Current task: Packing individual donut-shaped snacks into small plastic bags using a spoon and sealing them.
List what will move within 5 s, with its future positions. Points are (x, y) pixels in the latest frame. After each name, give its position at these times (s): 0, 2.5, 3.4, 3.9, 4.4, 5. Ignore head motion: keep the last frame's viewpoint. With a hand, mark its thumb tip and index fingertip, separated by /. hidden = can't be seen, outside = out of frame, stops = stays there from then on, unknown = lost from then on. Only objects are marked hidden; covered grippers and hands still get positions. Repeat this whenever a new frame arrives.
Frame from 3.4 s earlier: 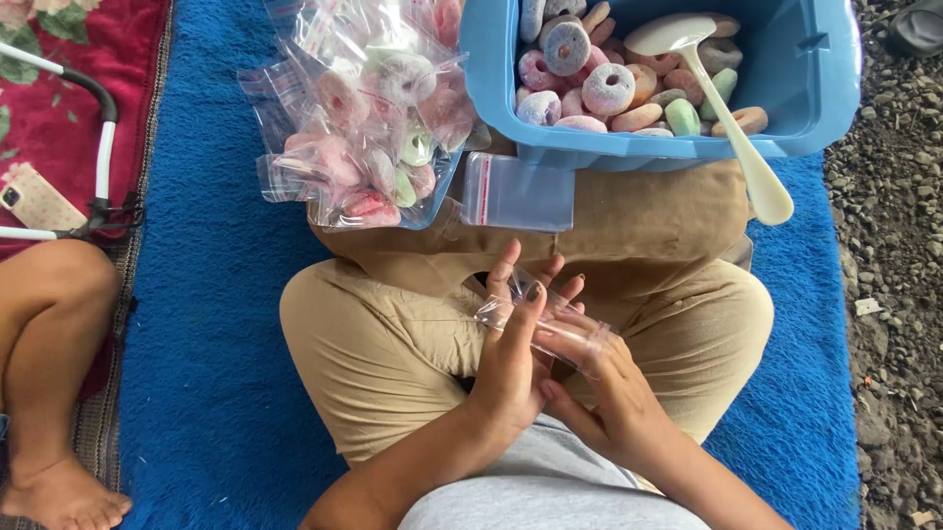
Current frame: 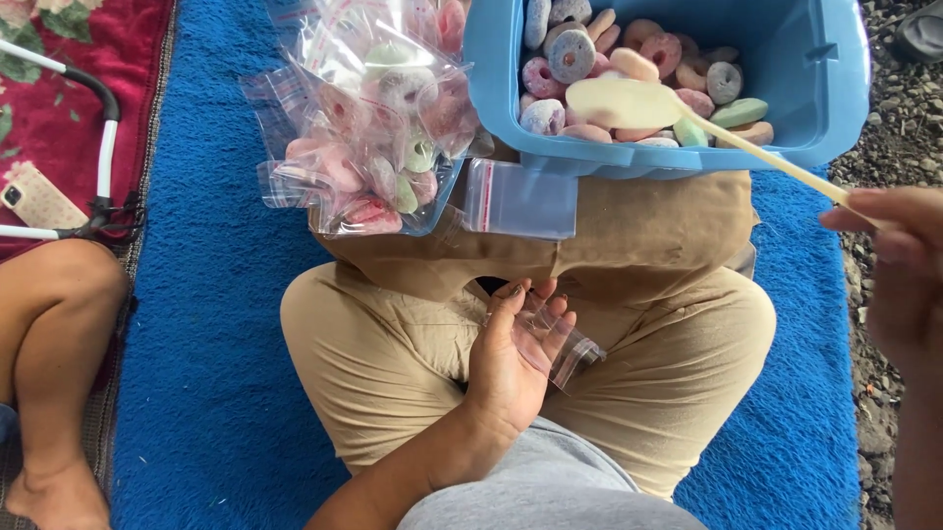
long cream plastic spoon: (722, 134) (723, 100) (718, 287) (715, 383) (704, 354) (687, 351)
small clear plastic bag: (551, 339) (545, 331) (525, 300) (530, 318) (546, 319) (551, 314)
pink donut-shaped snack: hidden (576, 122) (584, 274) (588, 349) (571, 319) (559, 316)
left hand: (521, 293)/(523, 286) (520, 292)/(522, 290) (491, 264)/(500, 259) (495, 285)/(502, 270) (519, 300)/(493, 257) (539, 292)/(539, 274)
right hand: (902, 234)/(859, 195) (918, 80)/(865, 75) unknown

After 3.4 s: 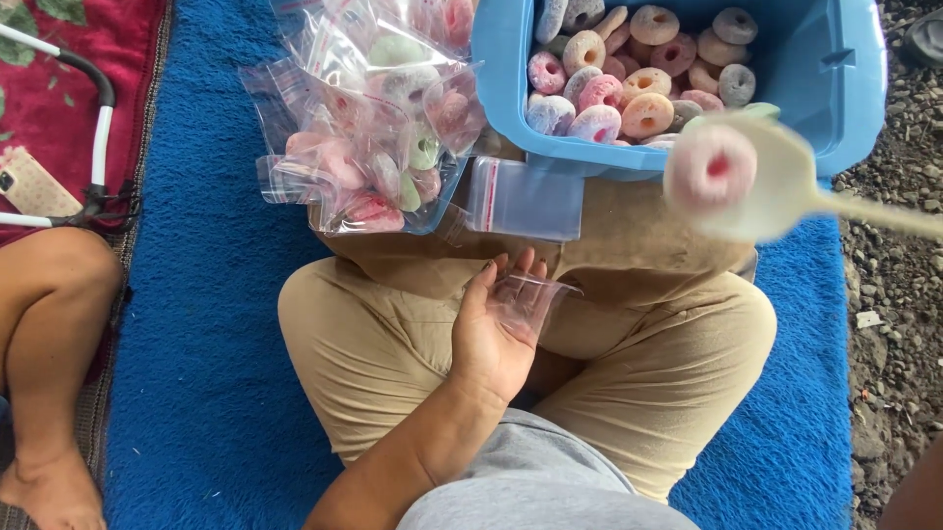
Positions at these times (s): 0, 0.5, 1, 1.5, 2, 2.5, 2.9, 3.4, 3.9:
long cream plastic spoon: (722, 294) (715, 390) (706, 364) (692, 366) (714, 359) (812, 102) (769, 117) stops
small clear plastic bag: (526, 302) (531, 321) (548, 322) (553, 317) (552, 316) (561, 311) (560, 314) (579, 346) (591, 328)
pink donut-shaped snack: (586, 275) (588, 351) (573, 322) (560, 319) (551, 317) (549, 306) (549, 313) (564, 335) (575, 337)
left hand: (492, 264)/(502, 259) (496, 287)/(504, 271) (521, 303)/(495, 257) (541, 294)/(541, 276) (537, 290)/(540, 290) (533, 283)/(548, 274) (541, 288)/(558, 282) (564, 304)/(586, 311) (591, 361)/(573, 316)

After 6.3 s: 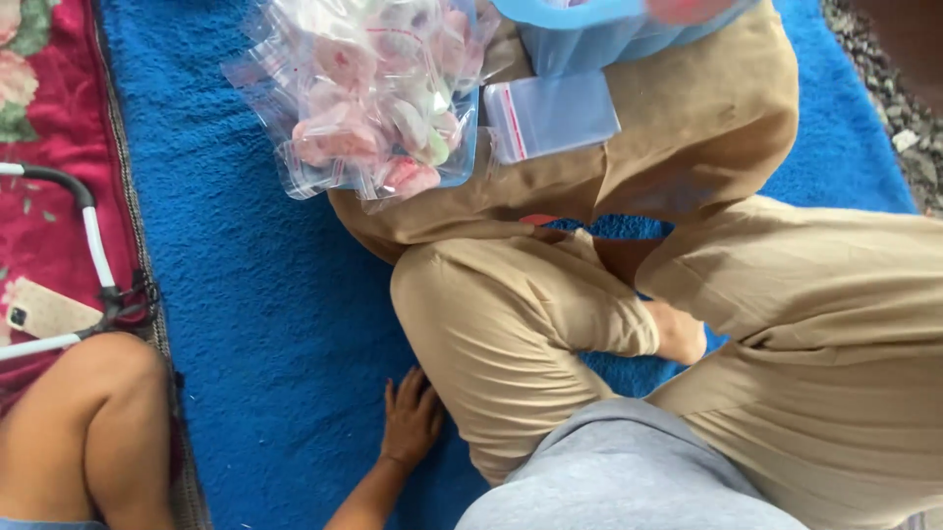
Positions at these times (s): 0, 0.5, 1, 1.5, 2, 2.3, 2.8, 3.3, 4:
small clear plastic bag: hidden hidden outside (791, 67) outside outside outside (627, 40) outside
pink donut-shaped snack: hidden hidden outside (712, 105) (752, 25) (728, 5) (640, 33) (592, 50) outside
left hand: (439, 405)/(437, 379) (448, 414)/(444, 386) (452, 415)/(453, 388) (561, 318)/(567, 309) (520, 176)/(549, 185) (525, 183)/(558, 193) (586, 180)/(608, 171) (598, 18)/outside outside

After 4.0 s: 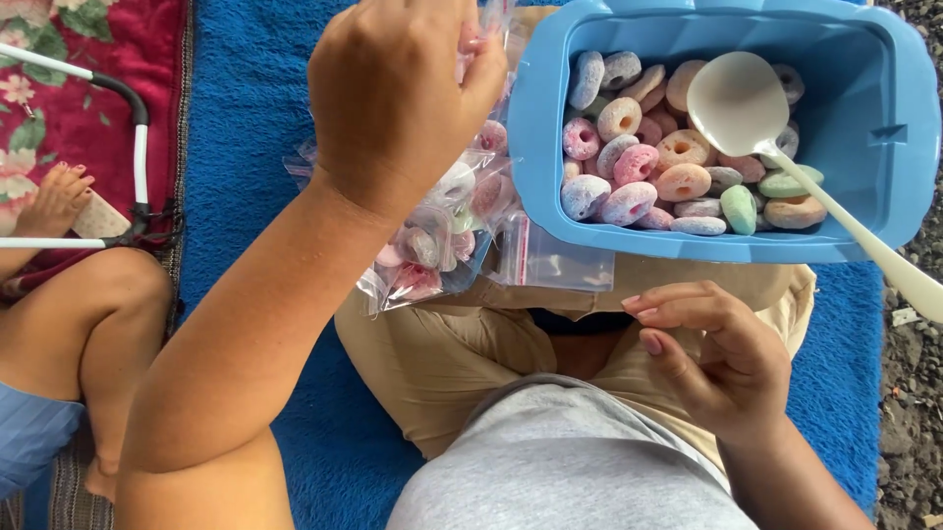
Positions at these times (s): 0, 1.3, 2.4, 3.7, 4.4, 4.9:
small clear plastic bag: (483, 41) (454, 62) hidden hidden hidden hidden
pink donut-shaped snack: (471, 52) (458, 69) hidden hidden hidden hidden
small clear plastic bag: (557, 259) (557, 259) (557, 262) (621, 332) (626, 366) (661, 341)
left hand: (476, 25)/(453, 32) (514, 31)/(500, 32) (598, 350)/(607, 342) (612, 324)/(614, 314) (614, 327)/(612, 327) (579, 339)/(586, 279)
right hand: (649, 335)/(651, 321) (629, 333)/(629, 324) (591, 280)/(594, 271) (645, 318)/(640, 315) (684, 347)/(641, 337) (692, 348)/(702, 333)

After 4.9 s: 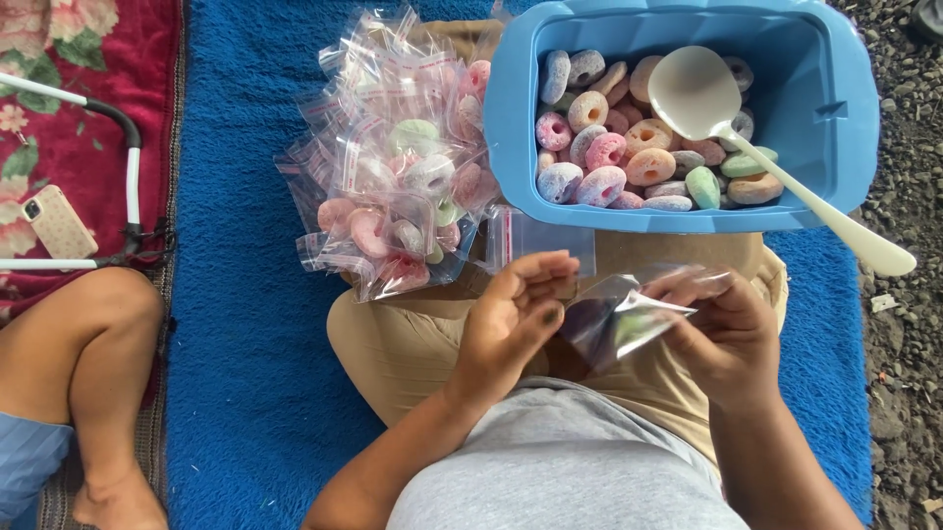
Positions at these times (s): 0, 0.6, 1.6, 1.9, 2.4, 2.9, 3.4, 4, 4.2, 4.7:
small clear plastic bag: (637, 312) (611, 299) (585, 295) (563, 294) (505, 344) (534, 334) (538, 335) (529, 347) (510, 350) (476, 363)
blue plastic tub of snacks: (681, 115) (681, 115) (681, 115) (681, 115) (681, 115) (690, 128) (717, 130) (672, 161) stops
left hand: (559, 311)/(565, 260) (573, 301)/(580, 290) (544, 321)/(539, 237) (543, 255)/(513, 194) (496, 298)/(501, 265) (541, 291)/(543, 261) (544, 295)/(540, 261) (535, 307)/(521, 264) (523, 312)/(538, 289) (506, 312)/(536, 284)
right hand: (668, 321)/(676, 307) (616, 332)/(617, 303) (571, 352)/(579, 324) (563, 363)/(552, 324) (667, 256)/(642, 250) (684, 235)/(657, 255) (752, 226)/(727, 253) (679, 272)/(646, 293) (674, 286)/(632, 299) outside

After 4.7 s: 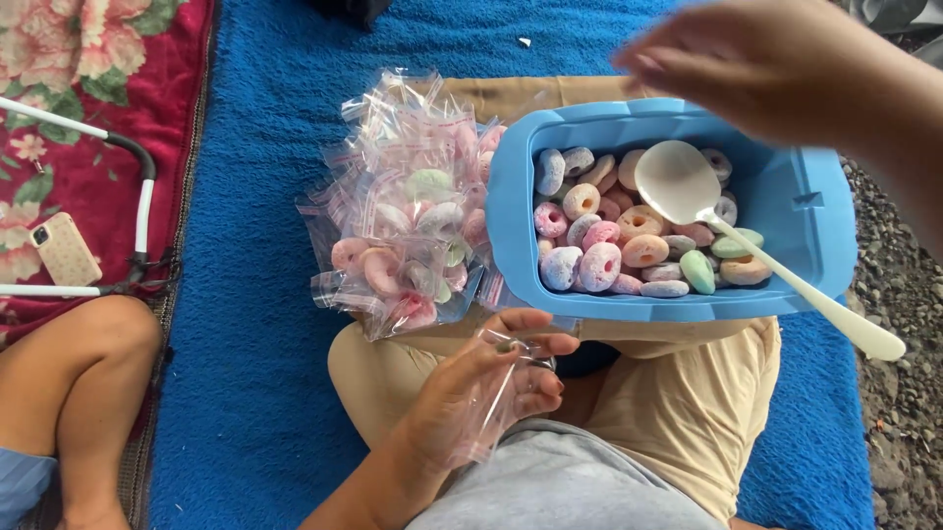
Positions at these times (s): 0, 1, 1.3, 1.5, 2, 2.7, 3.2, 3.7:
long cream plastic spoon: (747, 244) (747, 244) (747, 244) (747, 244) (767, 233) (790, 230) (725, 297) hidden
small clear plastic bag: (489, 400) (489, 307) (534, 267) (559, 223) (547, 219) (523, 226) (497, 246) (509, 241)
left hand: (516, 349)/(544, 323) (467, 249)/(485, 219) (499, 207)/(517, 179) (520, 172)/(535, 146) (508, 177)/(521, 167) (449, 195)/(472, 178) (422, 207)/(443, 185) (436, 201)/(458, 181)
right hand: (636, 65)/(626, 64) (726, 107)/(711, 64) unknown

